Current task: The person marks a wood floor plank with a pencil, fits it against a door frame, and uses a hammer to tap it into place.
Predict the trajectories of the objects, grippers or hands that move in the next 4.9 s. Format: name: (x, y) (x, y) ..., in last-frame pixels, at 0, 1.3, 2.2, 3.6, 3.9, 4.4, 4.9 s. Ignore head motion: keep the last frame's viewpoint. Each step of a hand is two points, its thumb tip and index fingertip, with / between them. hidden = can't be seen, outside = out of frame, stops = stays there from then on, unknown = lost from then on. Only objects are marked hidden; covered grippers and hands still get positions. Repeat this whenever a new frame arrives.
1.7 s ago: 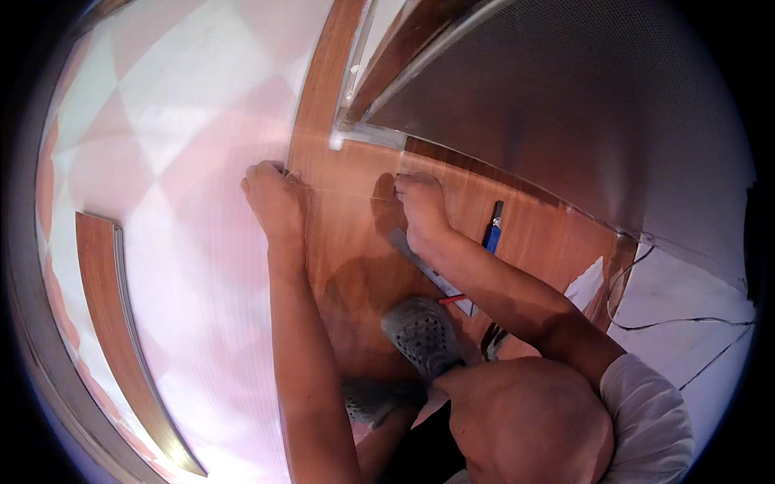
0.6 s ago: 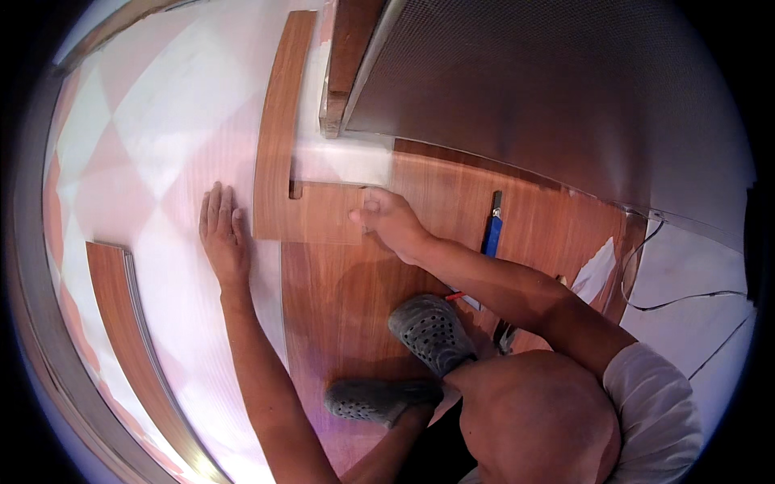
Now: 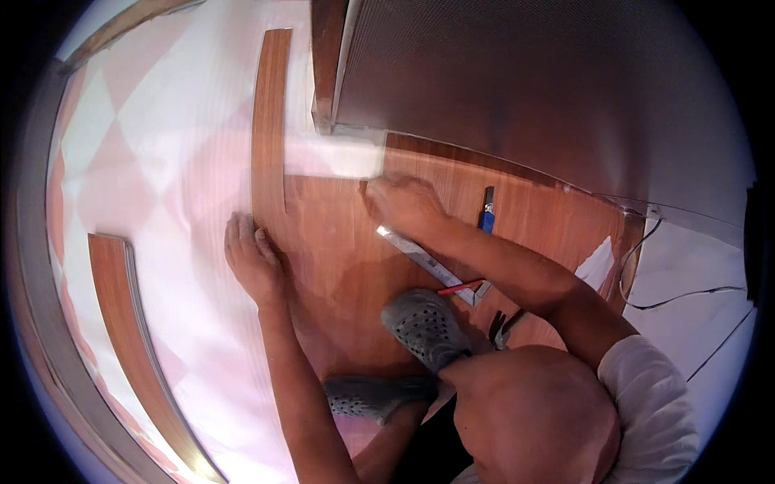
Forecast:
notched wood floor plank: (269, 181) (301, 144) (309, 130) (304, 134) stops
left hand: (257, 229)/(243, 212) (286, 161)/(279, 149) (315, 185)/(292, 136) (305, 170)/(284, 134) (302, 175)/(280, 162) (290, 171)/(274, 164) (292, 171)/(274, 166)
right hand: (371, 203)/(376, 193) (365, 214)/(370, 167) (367, 187)/(378, 146) (402, 165)/(392, 152) (400, 158)/(391, 155) stops

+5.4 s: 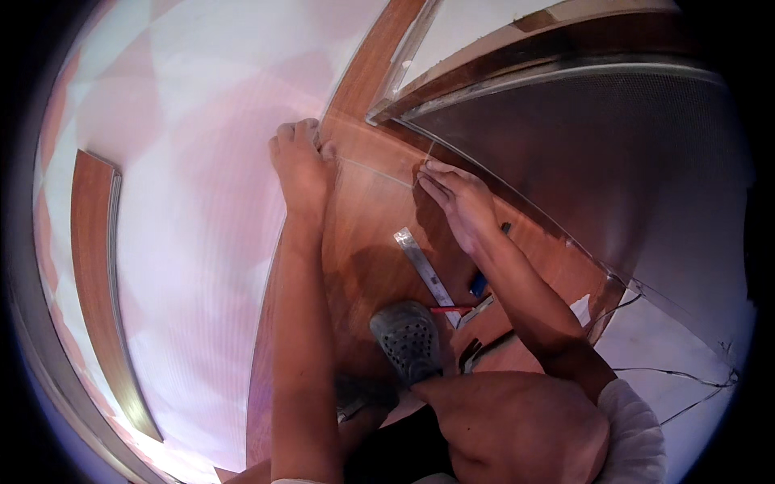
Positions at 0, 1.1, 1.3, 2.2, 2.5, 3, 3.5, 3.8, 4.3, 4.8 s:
notched wood floor plank: (349, 113) (347, 113) (337, 115) (386, 105) (380, 105) (390, 107) (366, 108) (364, 109) (350, 114) (348, 112)
left hand: (332, 147)/(316, 122) (355, 152)/(331, 113) (352, 148)/(331, 115) (363, 149)/(336, 115) (361, 149)/(330, 113) (363, 150)/(333, 115) (358, 144)/(335, 112) (360, 140)/(331, 106) (330, 146)/(313, 125) (348, 190)/(342, 157)
right hand: (440, 170)/(430, 167) (409, 189)/(400, 175) (365, 184)/(352, 166) outside outside outside (292, 26)/(296, 25) (405, 207)/(392, 181) (432, 212)/(418, 179) (429, 209)/(417, 178)

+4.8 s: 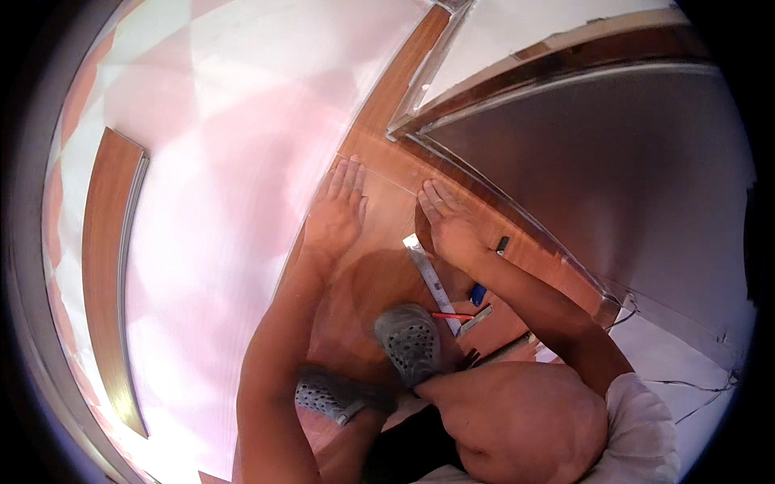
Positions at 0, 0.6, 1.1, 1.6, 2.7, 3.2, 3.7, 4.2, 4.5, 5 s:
left hand: (363, 198)/(360, 167) (362, 196)/(360, 164) (356, 166)/(333, 165) (346, 156)/(319, 160) (348, 188)/(348, 157) (341, 191)/(345, 164) (343, 172)/(346, 146) (319, 159)/(320, 139) (320, 159)/(318, 134) (314, 190)/(306, 143)
right hand: (435, 220)/(425, 192) (408, 207)/(401, 177) (403, 206)/(400, 175) (420, 204)/(416, 175) (424, 218)/(419, 188) (425, 226)/(417, 195) (439, 272)/(446, 245) (445, 323)/(453, 306) (476, 353)/(489, 341) (474, 394)/(474, 393)

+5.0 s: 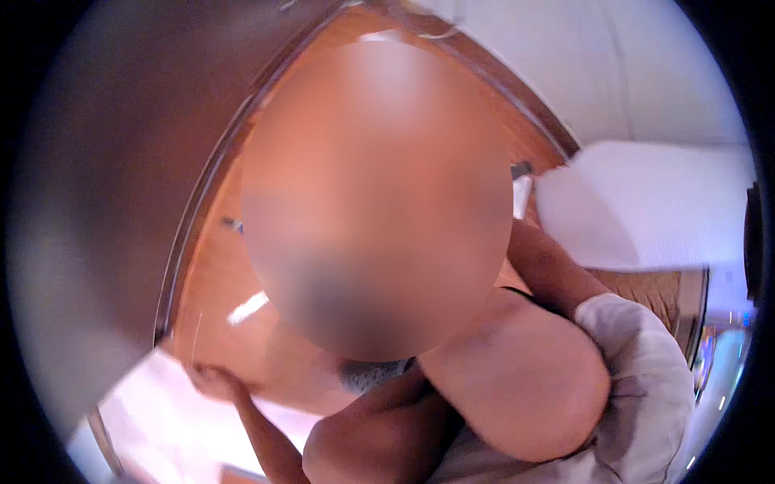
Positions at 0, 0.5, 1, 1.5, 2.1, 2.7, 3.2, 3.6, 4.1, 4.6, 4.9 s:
notched wood floor plank: (176, 348) (176, 348) (176, 348) (176, 348) (176, 348) (176, 348) (176, 348) (176, 348) (176, 348) (166, 327) (166, 326)
dark metal pull bar: (522, 169) (491, 180) (294, 266) (250, 304) (244, 305) (243, 305) (243, 300) (265, 284) (274, 269) (270, 278) (270, 278)
left hand: (208, 363)/(191, 352) (212, 332)/(196, 327) (218, 330)/(200, 330) (302, 320)/(315, 314) (296, 325)/(310, 323) (293, 326)/(308, 325) (298, 321)/(310, 321) (316, 317)/(326, 322) (227, 334)/(224, 336) (203, 302)/(193, 323) (203, 303)/(193, 323)
right hand: (475, 180)/(476, 178) (484, 179)/(484, 163) (262, 265)/(267, 236) (209, 284)/(225, 264) (199, 286)/(221, 267) (197, 279)/(219, 260) (196, 282)/(222, 266) (214, 263)/(243, 248) (236, 231)/(267, 221) (234, 262)/(216, 258) (237, 265)/(215, 265)

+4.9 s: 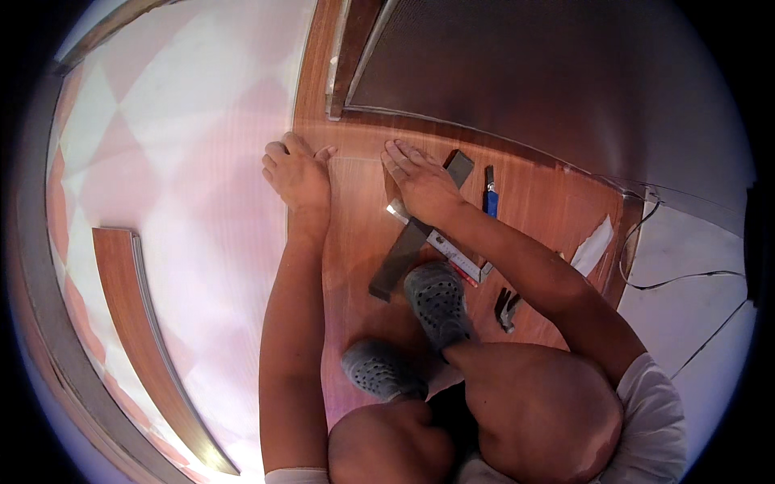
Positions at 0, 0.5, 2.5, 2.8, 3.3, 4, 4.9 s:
notched wood floor plank: (311, 116) (317, 116) (240, 183) (237, 183) (231, 203) (259, 287) (305, 466)
claw hammer: (513, 301) (513, 301) (245, 56) (256, 55) (264, 101) (365, 136) (463, 215)
left hand: (329, 149)/(296, 144) (327, 151)/(292, 151) (334, 148)/(294, 156) (336, 147)/(294, 156) (334, 146)/(293, 155) (303, 164)/(284, 160) (330, 166)/(316, 162)
right hand: (404, 181)/(389, 151) (487, 214)/(480, 198) (253, 77)/(252, 80) (264, 82)/(257, 88) (256, 91)/(249, 92) (292, 189)/(278, 167) (458, 233)/(462, 214)

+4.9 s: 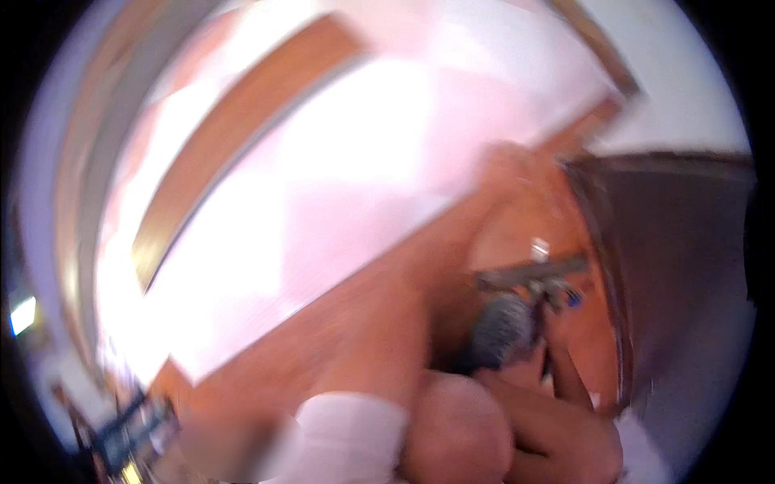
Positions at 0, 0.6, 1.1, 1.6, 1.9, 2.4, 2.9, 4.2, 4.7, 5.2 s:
claw hammer: (547, 293) hidden hidden hidden hidden hidden (561, 276) (508, 51) (512, 78) hidden
white tapping block: hidden hidden hidden (427, 482) (427, 482) (422, 459) hidden (528, 111) (536, 111) (540, 114)
left hand: (527, 179)/(519, 167) (331, 327)/(314, 315) (345, 357)/(313, 355) (342, 352)/(310, 352) (338, 364)/(327, 359) (436, 445)/(418, 450) (370, 416)/(341, 410) (526, 132)/(518, 101) (520, 131)/(501, 104) (521, 131)/(500, 101)
right hand: (540, 299)/(548, 291) (454, 274)/(459, 255) (402, 302)/(403, 280) (391, 314)/(387, 293) (407, 318)/(399, 299) (454, 269)/(449, 249) (572, 294)/(579, 288) (524, 43)/(525, 41) (528, 61)/(525, 56) (523, 61)/(522, 58)

